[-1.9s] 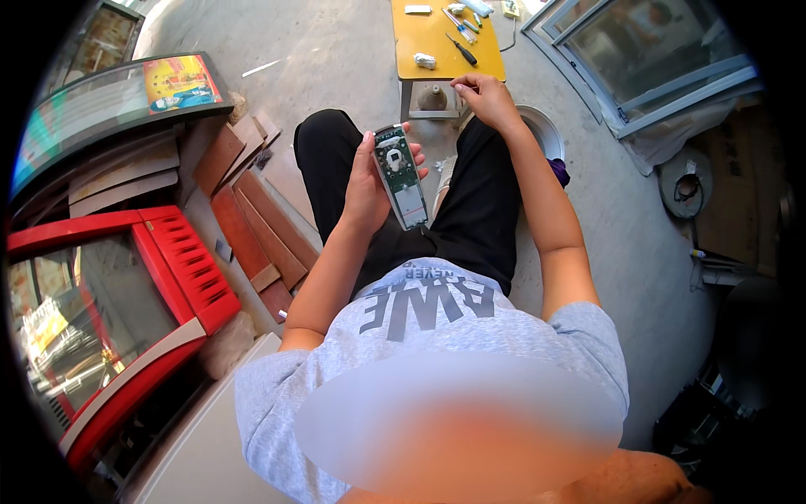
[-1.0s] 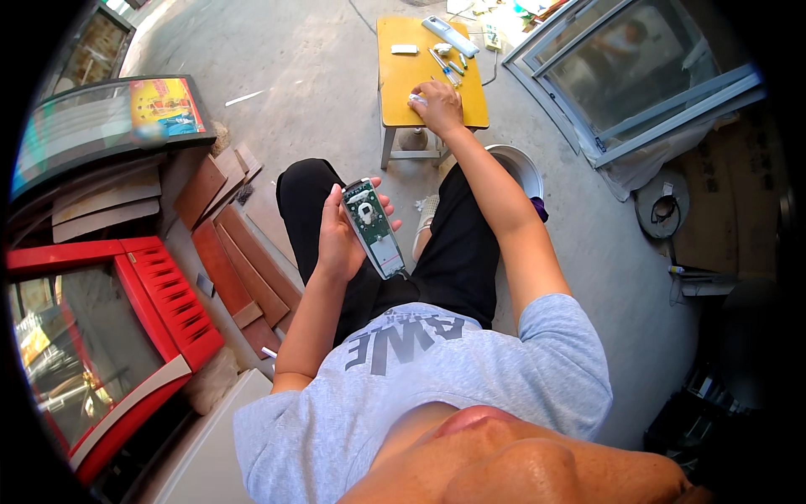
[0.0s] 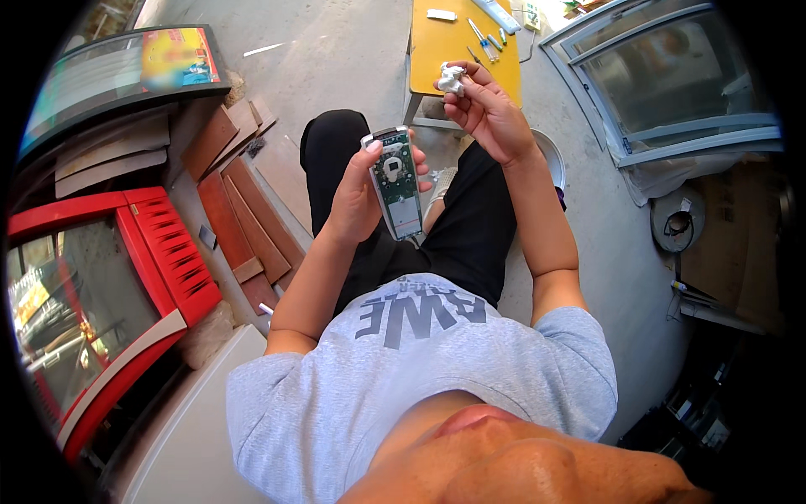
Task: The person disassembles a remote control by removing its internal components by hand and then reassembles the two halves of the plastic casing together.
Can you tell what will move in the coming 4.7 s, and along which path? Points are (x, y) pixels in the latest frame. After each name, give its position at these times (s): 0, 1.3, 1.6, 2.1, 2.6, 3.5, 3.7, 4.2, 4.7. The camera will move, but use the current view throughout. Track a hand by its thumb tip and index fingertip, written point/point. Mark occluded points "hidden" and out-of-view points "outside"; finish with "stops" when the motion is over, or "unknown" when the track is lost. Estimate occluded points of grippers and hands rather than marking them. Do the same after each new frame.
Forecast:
remote control half with green circuit board: (397, 184) (397, 217) (397, 216) (395, 215) (396, 215) (391, 211) (391, 214) (395, 210) (397, 219)
crumpled white tissue: (451, 79) (421, 227) (421, 230) (418, 224) hidden hidden hidden hidden hidden
left hand: (370, 141)/(411, 134) (415, 215)/(425, 206) (415, 214)/(425, 208) (418, 209)/(418, 206) (417, 212)/(420, 201) (410, 209)/(413, 195) (414, 211)/(418, 195) (415, 212)/(418, 195) (419, 218)/(422, 200)
right hand: (471, 75)/(450, 65) (436, 210)/(423, 206) (438, 211)/(423, 209) (435, 211)/(425, 207) (429, 213)/(418, 211) (438, 207)/(420, 205) (432, 212)/(412, 211) (439, 209)/(419, 207) (434, 214)/(413, 215)

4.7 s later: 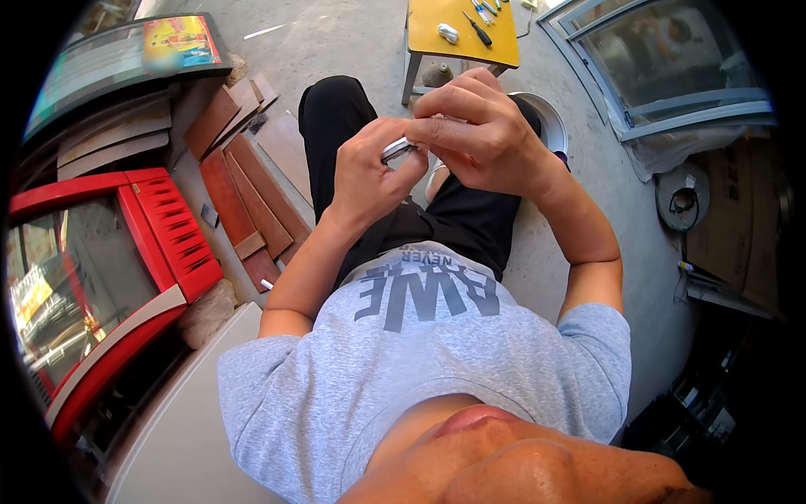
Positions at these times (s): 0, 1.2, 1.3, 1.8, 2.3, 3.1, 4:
crumpled white tissue: hidden (455, 102) (449, 103) (418, 123) (420, 127) (416, 116) (421, 114)
left hand: (419, 148)/(422, 132) (399, 137)/(409, 126) (400, 137)/(410, 127) (413, 143)/(416, 127) (414, 145)/(416, 132) (426, 150)/(427, 140) (422, 145)/(423, 138)
right hand: (434, 138)/(412, 131) (460, 108)/(443, 92) (450, 113)/(435, 97) (431, 134)/(422, 121) (435, 135)/(429, 124) (444, 138)/(421, 129) (445, 138)/(420, 126)

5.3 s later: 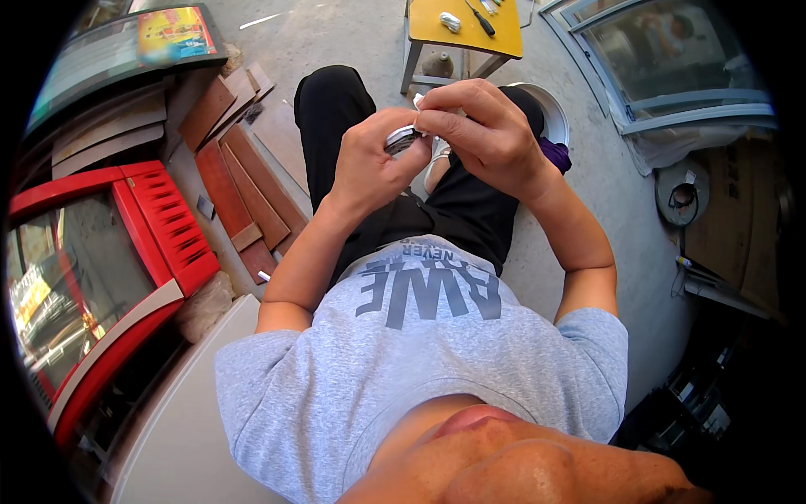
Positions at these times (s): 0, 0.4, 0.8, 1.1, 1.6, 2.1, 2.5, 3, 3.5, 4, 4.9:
remote control half with green circuit board: (402, 139) (397, 136) (407, 178) (401, 146) (399, 125) (406, 123) (411, 125) (412, 120) (415, 124) (413, 125) (381, 114)
crumpled white tissue: (419, 102) (472, 81) (509, 80) (504, 84) (450, 101) (435, 104) (433, 114) (441, 114) (445, 99) (437, 102) (468, 28)
left hand: (420, 135)/(425, 125) (408, 137)/(419, 126) (428, 189)/(442, 157) (421, 155)/(434, 134) (417, 127)/(422, 114) (425, 126)/(425, 111) (421, 127)/(423, 109) (422, 124)/(422, 105) (426, 129)/(428, 108) (425, 126)/(428, 108) (394, 110)/(404, 104)
right hand: (446, 125)/(421, 115) (476, 91)/(472, 82) (528, 78)/(523, 56) (523, 82)/(508, 61) (449, 123)/(447, 99) (452, 119)/(436, 101) (454, 123)/(440, 109) (461, 117)/(451, 105) (457, 122)/(445, 109) (453, 121)/(441, 108) (467, 27)/(474, 16)

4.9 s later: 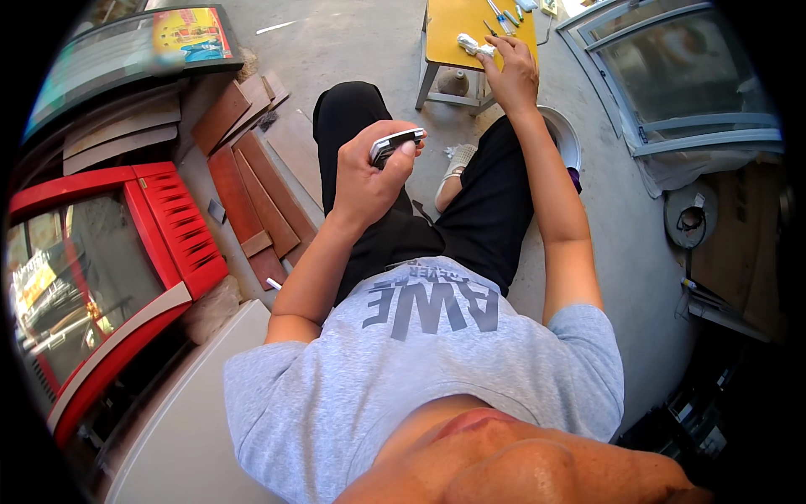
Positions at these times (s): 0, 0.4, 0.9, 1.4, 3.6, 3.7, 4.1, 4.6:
remote control half with green circuit board: (394, 145) (404, 151) (406, 167) (427, 175) (396, 166) (395, 164) (378, 147) (394, 135)
left hand: (407, 142)/(417, 134) (422, 149)/(428, 138) (428, 167)/(434, 157) (434, 176)/(444, 168) (375, 117)/(408, 130) (371, 113)/(406, 128) (331, 102)/(383, 105) (358, 94)/(399, 83)
right hand: (484, 50)/(491, 38) (454, 158)/(437, 134) (460, 217)/(428, 164) (479, 191)/(428, 142) (528, 34)/(533, 29) (525, 24)/(532, 17) outside outside

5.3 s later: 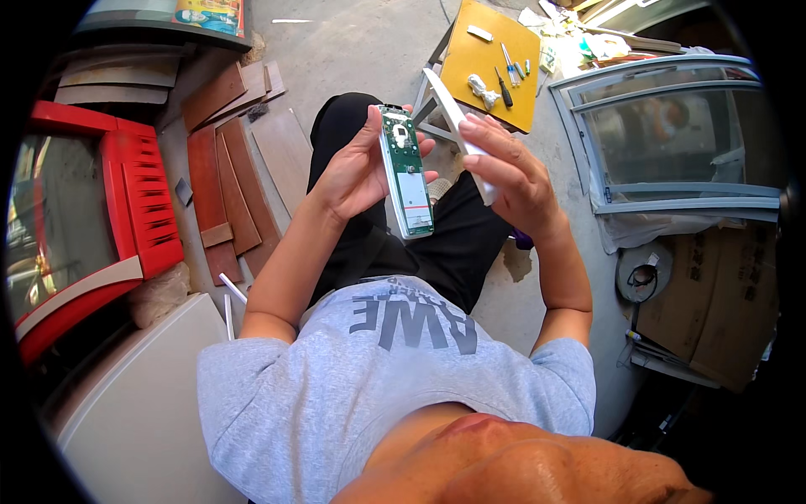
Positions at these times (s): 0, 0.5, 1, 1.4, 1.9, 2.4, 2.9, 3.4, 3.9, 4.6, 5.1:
remote control half with green circuit board: (405, 173) (410, 190) (404, 161) (414, 157) (417, 160) (420, 151) (397, 153) (389, 151) (385, 149) (381, 159) (381, 163)
white plastic remote back casing: (461, 132) (416, 181) (410, 155) (417, 150) (426, 148) (455, 125) (438, 137) (437, 140) (426, 140) (436, 146) (435, 151)
left hand: (364, 106)/(412, 110) (378, 121)/(417, 120) (374, 114)/(392, 115) (381, 115)/(393, 113) (387, 121)/(410, 114) (386, 122)/(405, 106) (357, 115)/(399, 110) (351, 115)/(388, 104) (345, 113)/(383, 101) (341, 124)/(389, 113) (343, 127)/(390, 118)
right hand: (470, 171)/(475, 152) (440, 224)/(425, 225) (447, 183)/(440, 150) (444, 187)/(442, 152) (449, 188)/(454, 149) (498, 153)/(469, 135) (482, 160)/(441, 150) (476, 163)/(436, 151) (434, 187)/(471, 146) (435, 185)/(463, 154) (432, 184)/(459, 153)

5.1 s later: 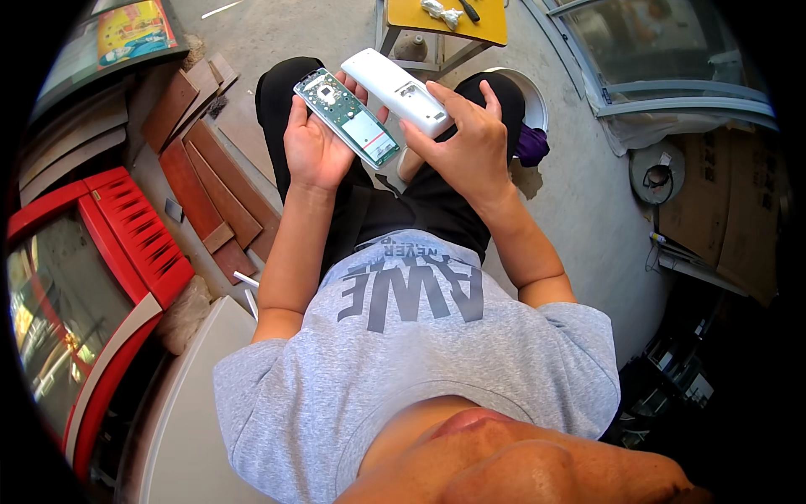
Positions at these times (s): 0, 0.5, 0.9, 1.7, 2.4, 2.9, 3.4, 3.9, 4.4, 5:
remote control half with green circuit board: (348, 118) (342, 114) (344, 119) (361, 128) (278, 133) (246, 120) (256, 129) (340, 150) (332, 144) (229, 148)
white plastic remote back casing: (397, 93) (411, 68) (416, 65) (406, 88) hidden (522, 26) (382, 59) (430, 87) (406, 97) (506, 15)
left hand: (295, 96)/(341, 69) (290, 93)/(335, 65) (294, 90)/(344, 63) (313, 86)/(367, 65) (228, 104)/(276, 70) (194, 109)/(224, 70) (207, 111)/(243, 74) (295, 105)/(354, 88) (285, 102)/(339, 84) (181, 132)/(213, 88)
right hand: (408, 127)/(429, 86) (461, 87)/(421, 83) (471, 84)/(418, 84) (450, 98)/(405, 97) unknown

